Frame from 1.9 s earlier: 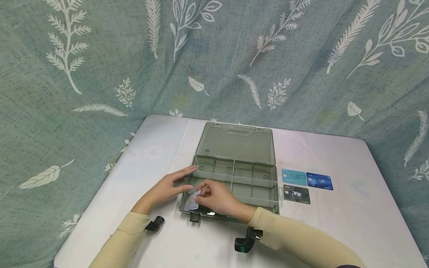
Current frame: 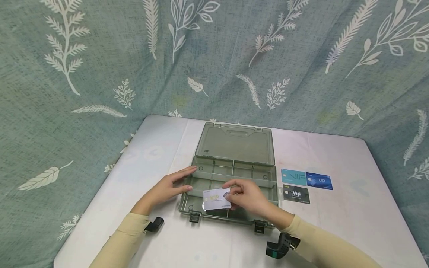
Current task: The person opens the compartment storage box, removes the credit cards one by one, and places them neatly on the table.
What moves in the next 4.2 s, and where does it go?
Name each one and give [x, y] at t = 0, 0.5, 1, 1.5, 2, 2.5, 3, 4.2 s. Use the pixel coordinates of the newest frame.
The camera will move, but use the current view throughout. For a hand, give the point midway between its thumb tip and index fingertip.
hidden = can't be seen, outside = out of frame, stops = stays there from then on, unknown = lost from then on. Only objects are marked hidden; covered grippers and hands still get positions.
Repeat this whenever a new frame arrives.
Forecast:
white VIP card: [217, 199] [234, 196] [252, 193] [272, 193] [293, 192] [314, 195] [325, 198] [323, 197]
right hand: [216, 193] [234, 189] [252, 186] [272, 185] [292, 185] [312, 188] [326, 191] [324, 194]

